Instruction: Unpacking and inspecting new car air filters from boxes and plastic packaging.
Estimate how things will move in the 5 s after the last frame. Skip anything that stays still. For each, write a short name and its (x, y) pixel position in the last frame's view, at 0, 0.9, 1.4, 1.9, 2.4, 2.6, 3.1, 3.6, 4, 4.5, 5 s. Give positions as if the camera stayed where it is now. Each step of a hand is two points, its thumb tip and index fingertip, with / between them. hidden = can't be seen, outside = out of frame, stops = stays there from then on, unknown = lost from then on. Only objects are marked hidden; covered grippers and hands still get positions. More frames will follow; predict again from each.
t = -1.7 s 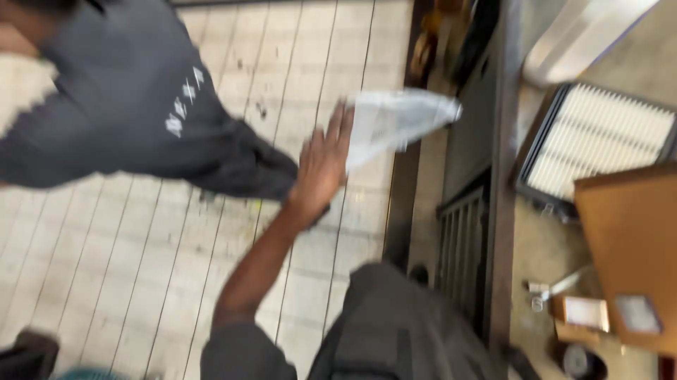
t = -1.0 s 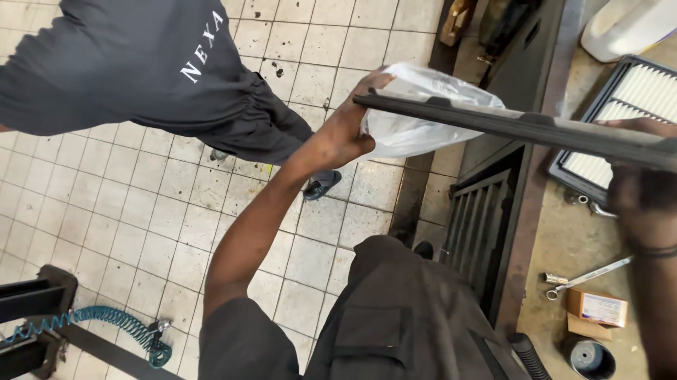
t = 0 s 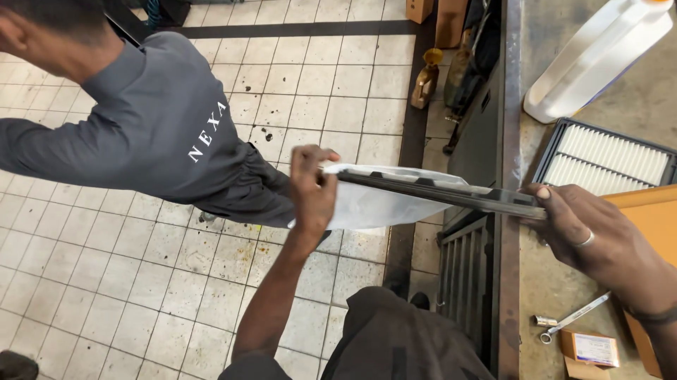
clear plastic bag: (379, 203) (373, 117) (396, 118) (456, 147) (453, 148) (402, 149) (448, 177) (467, 165) (501, 164) (505, 175) (544, 160)
dirty black-framed air filter: (439, 192) (455, 180) (464, 184) (469, 183) (470, 182) (442, 200) (450, 184) (467, 170) (501, 171) (507, 171) (543, 167)
left hand: (334, 176)/(343, 160) (412, 172)/(408, 165) (424, 166)/(422, 153) (433, 185)/(437, 172) (441, 208)/(441, 199) (446, 186)/(446, 174) (475, 224)/(473, 215) (452, 222)/(452, 208) (424, 223)/(418, 209) (455, 292)/(451, 266) (503, 261)/(501, 251)
right hand: (533, 231)/(533, 189) (481, 227)/(489, 221) (480, 233)/(490, 234) (474, 232)/(488, 233) (481, 240)/(494, 243) (453, 245)/(465, 242) (460, 236)/(470, 226) (465, 224)/(484, 217) (491, 220)/(521, 218) (530, 231)/(554, 224) (624, 316)/(647, 294)

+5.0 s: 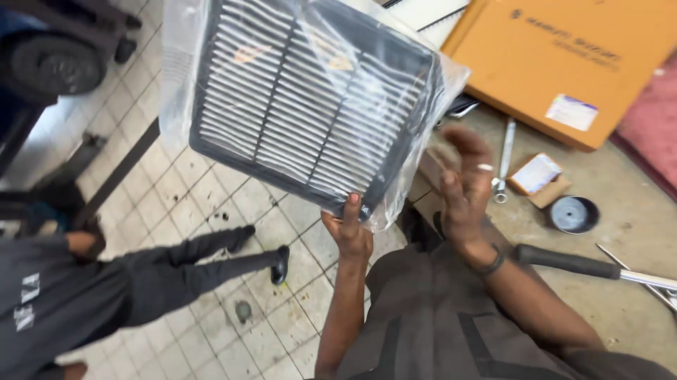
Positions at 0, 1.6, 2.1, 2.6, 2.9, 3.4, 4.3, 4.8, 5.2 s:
clear plastic bag: (307, 100) hidden hidden (182, 123) (155, 144) (130, 219) (143, 210) (145, 192) (130, 220)
dirty black-framed air filter: (312, 106) hidden hidden (196, 126) (165, 148) (139, 231) (149, 248) (153, 185) (136, 226)
orange Maruti Suzuki box: (561, 53) (183, 286) (215, 287) (208, 268) (232, 252) (192, 253) (164, 249) (150, 240) (127, 249)
left hand: (358, 196)/(354, 188) (100, 316)/(112, 312) (138, 298)/(141, 284) (152, 286)/(150, 277) (179, 278)/(187, 273) (151, 291)/(148, 276) (138, 290)/(127, 275) (126, 294)/(116, 280) (104, 311)/(93, 300)

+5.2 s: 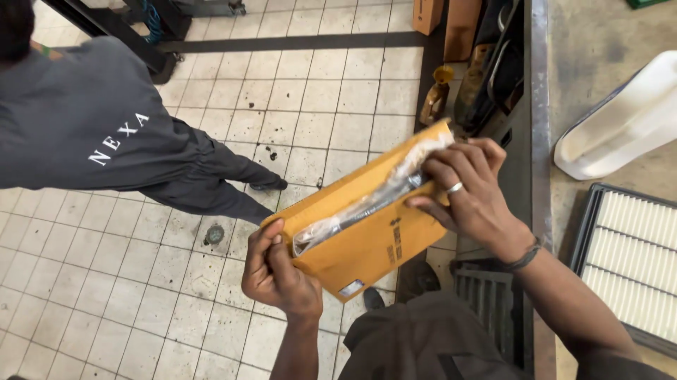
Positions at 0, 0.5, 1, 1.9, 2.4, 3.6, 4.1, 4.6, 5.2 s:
clear plastic bag: (376, 195) (356, 196) (358, 196) (398, 183) hidden hidden hidden hidden hidden
orange Maruti Suzuki box: (365, 227) (405, 272) (409, 276) (407, 266) (414, 266) (438, 269) (410, 244) (386, 221) (434, 234)
left hand: (276, 238)/(280, 224) (309, 199)/(315, 194) (331, 207)/(327, 198) (319, 201)/(323, 189) (329, 201)/(329, 193) (330, 220)/(332, 215) (321, 290)/(318, 260) (310, 289)/(303, 278) (415, 226)/(421, 215)
right hand: (406, 201)/(427, 163) (396, 197)/(412, 198) (391, 194)/(401, 192) (460, 168)/(467, 167) (463, 170)/(458, 161) (467, 206)/(448, 196) unknown

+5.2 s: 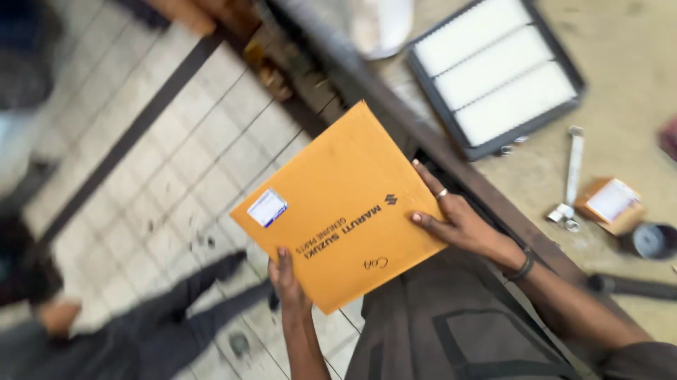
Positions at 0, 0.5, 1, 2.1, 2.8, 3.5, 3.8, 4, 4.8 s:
orange Maruti Suzuki box: (341, 208) (414, 132) (638, 83) (616, 62) stops
clean white black-framed air filter: (495, 76) (495, 76) (427, 69) (444, 0) stops
blue and white filter box: hidden hidden hidden hidden (575, 88) (363, 211) (363, 264) (358, 264) (348, 247)
left hand: (282, 250)/(286, 231) (327, 154)/(359, 136) (427, 123)/(427, 122) (490, 101)/(486, 103) (541, 131)/(515, 89) (322, 153)/(312, 156) (319, 195)/(308, 204) (314, 202)/(303, 206) (312, 196)/(297, 188)
right hand: (415, 212)/(420, 158) (541, 166)/(564, 129) outside unknown

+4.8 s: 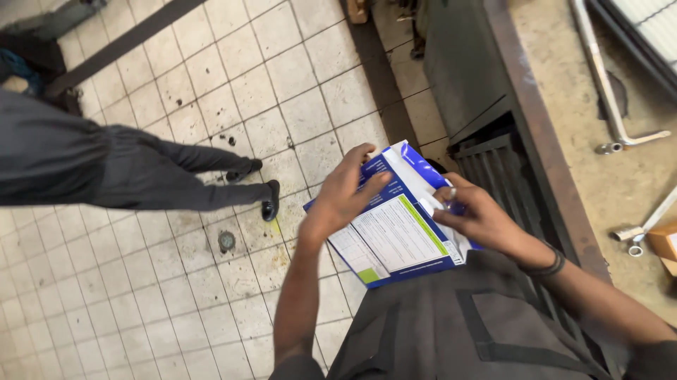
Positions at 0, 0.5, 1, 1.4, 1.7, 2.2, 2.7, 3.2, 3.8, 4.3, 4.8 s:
blue and white filter box: (389, 222) (503, 129) (598, 67) (650, 74) stops
white plastic-wrapped cabin filter: hidden hidden outside outside (539, 111) (470, 132) (453, 138) (445, 139) (397, 130) (384, 180) (349, 181)
left hand: (387, 172)/(369, 150) (407, 137)/(422, 138) (557, 72)/(544, 74) (575, 77)/(577, 64) (463, 101)/(458, 90) (458, 163)/(450, 154) (444, 166)/(438, 161) (438, 166)/(425, 161) (401, 169)/(394, 168) (382, 185)/(374, 189) (360, 209)/(350, 210)
right hand: (436, 219)/(436, 209) (615, 161)/(616, 153) outside outside (634, 141)/(611, 146) (466, 157)/(462, 161) (455, 162)/(452, 156) (453, 158)/(449, 156) (417, 172)/(419, 165) (399, 181)/(403, 179) (371, 210)/(375, 202)

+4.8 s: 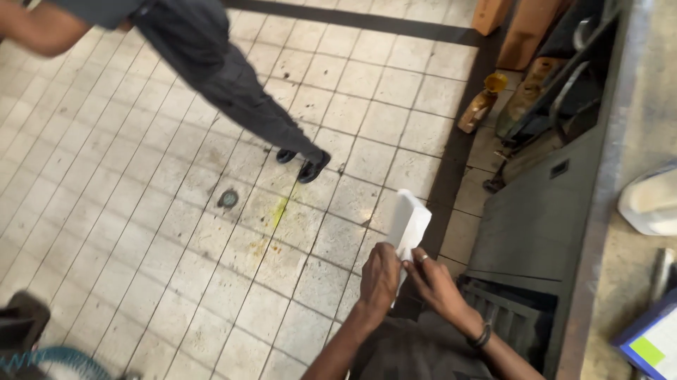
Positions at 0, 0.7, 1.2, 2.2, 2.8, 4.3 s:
white plastic-wrapped cabin filter: (408, 230) (377, 258) (377, 251) (365, 253) (356, 253) (373, 262)
left hand: (399, 257)/(392, 252) (402, 278)/(396, 282) (387, 283)/(376, 277) (358, 262)/(360, 260) (363, 263)/(363, 260) (375, 259)/(371, 261)
right hand: (408, 266)/(414, 262) (413, 280)/(417, 273) (400, 274)/(404, 272) (375, 263)/(376, 246) (374, 261)/(378, 253) (381, 259)/(383, 249)

